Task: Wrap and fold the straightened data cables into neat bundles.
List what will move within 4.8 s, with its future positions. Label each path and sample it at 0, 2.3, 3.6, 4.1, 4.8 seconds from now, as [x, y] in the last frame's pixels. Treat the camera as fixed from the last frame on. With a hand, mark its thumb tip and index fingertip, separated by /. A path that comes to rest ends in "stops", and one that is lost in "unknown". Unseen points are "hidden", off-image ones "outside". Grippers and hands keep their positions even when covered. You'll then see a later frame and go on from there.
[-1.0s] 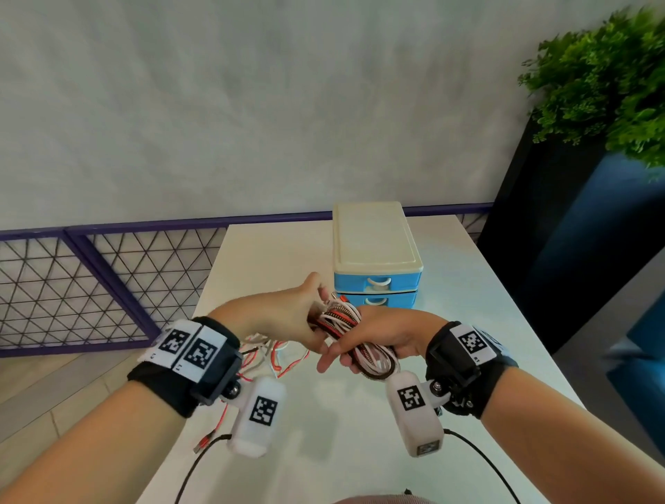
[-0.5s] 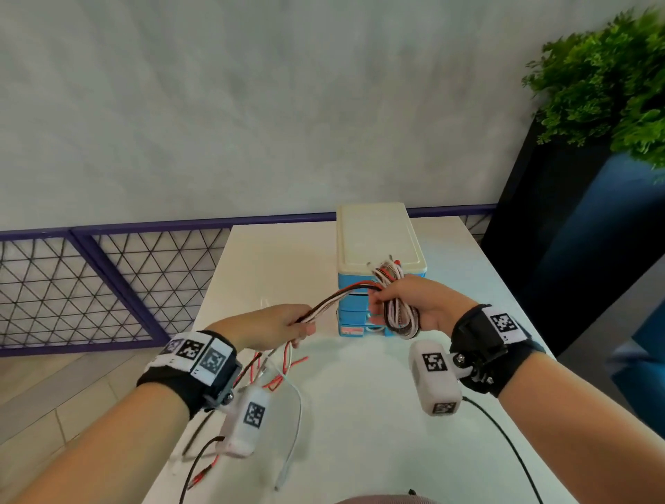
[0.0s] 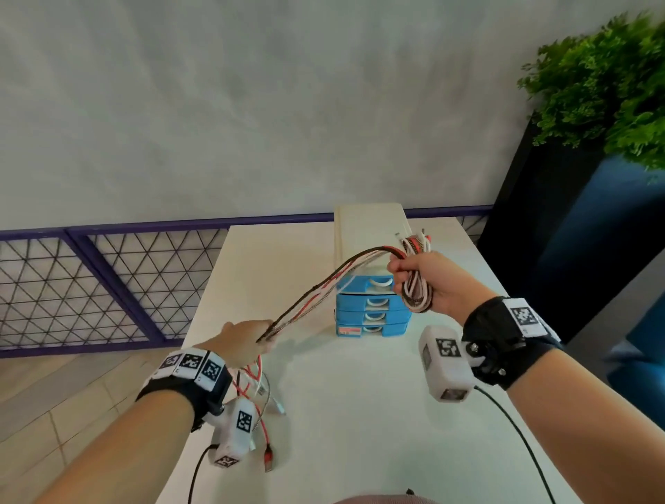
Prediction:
bundle of red, white and black data cables: [414, 273] [382, 293] [407, 274] [402, 274] [393, 299]
left hand: [275, 344]/[269, 344] [383, 322]/[369, 342] [340, 315]/[362, 350] [357, 317]/[355, 354] [349, 322]/[342, 333]
right hand: [392, 267]/[389, 261] [375, 256]/[368, 276] [395, 237]/[400, 255] [393, 235]/[396, 252] [363, 274]/[375, 287]

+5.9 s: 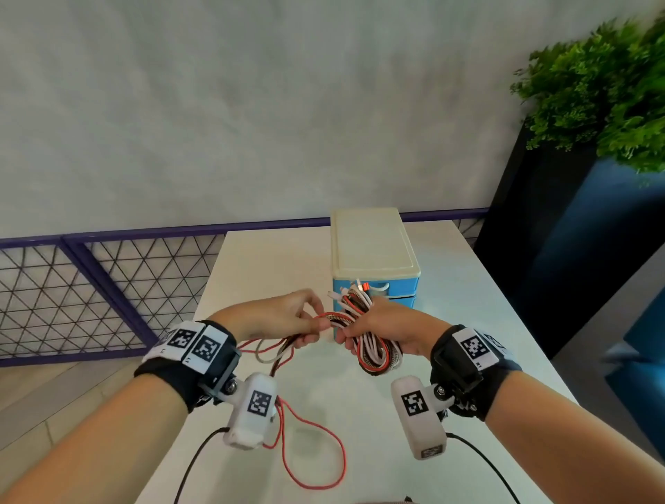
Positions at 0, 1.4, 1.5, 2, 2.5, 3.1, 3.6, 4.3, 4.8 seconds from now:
bundle of red, white and black data cables: [367, 331] [381, 318] [389, 311] [386, 312] [367, 313] [364, 313] [370, 299] [374, 287] [394, 283]
left hand: [332, 322]/[326, 316] [343, 334]/[333, 346] [339, 329]/[330, 342] [336, 333]/[340, 347] [360, 313]/[354, 319] [343, 329]/[342, 297] [364, 325]/[352, 321] [383, 336]/[369, 361] [341, 334]/[352, 368]
right hand: [344, 335]/[337, 336] [358, 321]/[354, 322] [364, 313]/[360, 314] [362, 308]/[361, 309] [349, 286]/[343, 298] [328, 290]/[331, 307] [349, 292]/[344, 298] [363, 246]/[368, 262] [380, 253]/[395, 262]

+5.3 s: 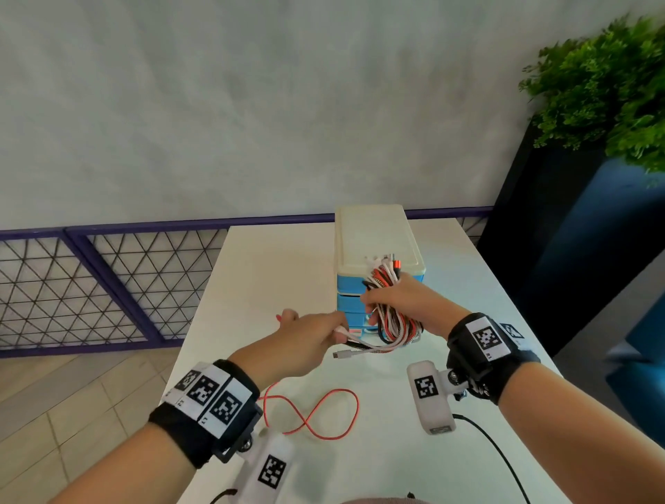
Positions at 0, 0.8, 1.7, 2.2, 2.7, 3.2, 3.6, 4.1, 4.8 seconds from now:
bundle of red, white and black data cables: [389, 309] [376, 331] [364, 338] [381, 298] [360, 302] [374, 315] [389, 304] [379, 311] [418, 282]
left hand: [339, 326]/[344, 338] [339, 311]/[346, 315] [335, 324]/[342, 300] [323, 283]/[320, 303] [338, 298]/[338, 301] [322, 272]/[327, 285] [289, 241]/[301, 254] [336, 281]/[345, 288] [279, 296]/[291, 315]
right hand: [362, 298]/[366, 306] [347, 316]/[336, 331] [335, 345]/[337, 340] [361, 292]/[363, 294] [337, 286]/[340, 286] [346, 308]/[334, 299] [364, 291]/[358, 292] [351, 301]/[343, 297] [397, 272]/[399, 267]

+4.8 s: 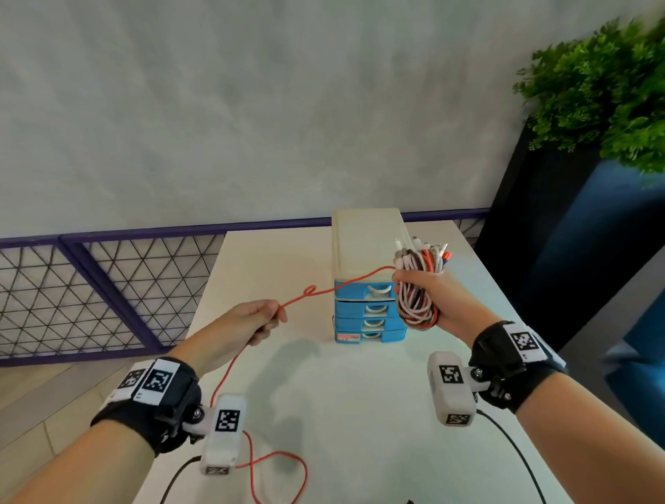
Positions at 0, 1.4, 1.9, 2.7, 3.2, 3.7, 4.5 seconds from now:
bundle of red, white and black data cables: [416, 288] [393, 297] [370, 311] [407, 280] [374, 325] [353, 339] [372, 332]
left hand: [276, 303]/[288, 322] [338, 300]/[346, 300] [363, 304]/[366, 296] [350, 376]/[345, 398] [321, 310]/[337, 310] [303, 295]/[314, 285] [326, 293]/[332, 309]
right hand: [394, 277]/[396, 272] [363, 285]/[370, 283] [345, 288]/[341, 291] [389, 260]/[389, 257] [344, 324]/[345, 315] [323, 339]/[327, 325] [344, 338]/[343, 327]

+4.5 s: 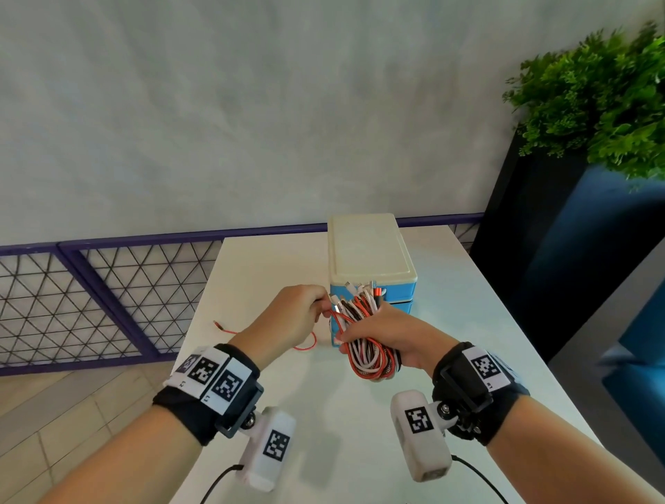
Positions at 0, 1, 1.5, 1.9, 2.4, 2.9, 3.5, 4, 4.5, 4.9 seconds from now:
bundle of red, white and black data cables: [367, 335] [371, 319] [367, 323] [400, 286] [385, 311] [371, 321] [379, 312] [373, 308] [397, 294] [375, 320]
left hand: [321, 297]/[327, 312] [364, 306]/[367, 314] [372, 320]/[369, 320] [356, 320]/[352, 346] [335, 309]/[334, 312] [336, 292]/[336, 296] [370, 304]/[379, 308] [367, 308]/[360, 324] [326, 346]/[334, 358] [340, 299]/[341, 306]
right hand: [339, 341]/[338, 330] [347, 301]/[350, 302] [339, 303]/[333, 311] [387, 267]/[388, 265] [358, 302]/[359, 297] [344, 314]/[346, 311] [349, 282]/[359, 302] [352, 302]/[355, 300] [375, 282]/[375, 283] [346, 311]/[343, 311]

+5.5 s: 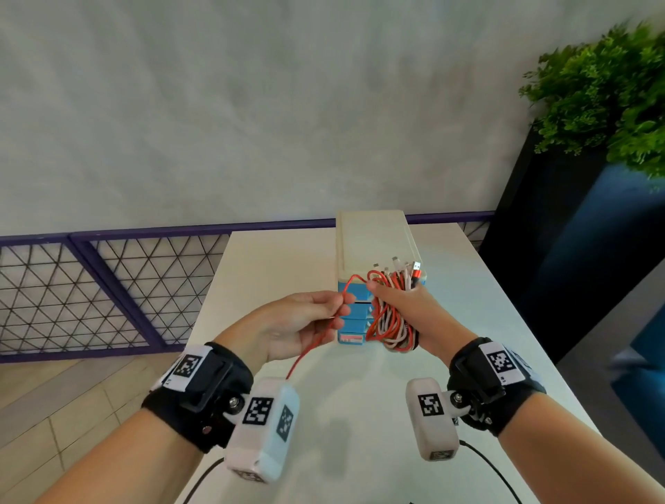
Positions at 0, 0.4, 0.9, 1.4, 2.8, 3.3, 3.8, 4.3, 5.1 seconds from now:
bundle of red, white and black data cables: [393, 309] [380, 314] [425, 282] [378, 319] [365, 361] [368, 361] [369, 357] [361, 336] [365, 317]
left hand: [342, 301]/[353, 301] [379, 309]/[378, 317] [338, 351]/[343, 367] [359, 304]/[341, 282] [343, 340]/[355, 326] [345, 348]/[354, 331] [352, 356]/[354, 336] [349, 370]/[353, 356] [364, 349]/[367, 344]
right hand: [367, 285]/[370, 293] [350, 297]/[356, 306] [411, 269]/[410, 270] [353, 309]/[349, 307] [327, 351]/[328, 365] [341, 371]/[342, 355] [338, 348]/[345, 358] [377, 309]/[361, 332] [350, 322]/[346, 314]

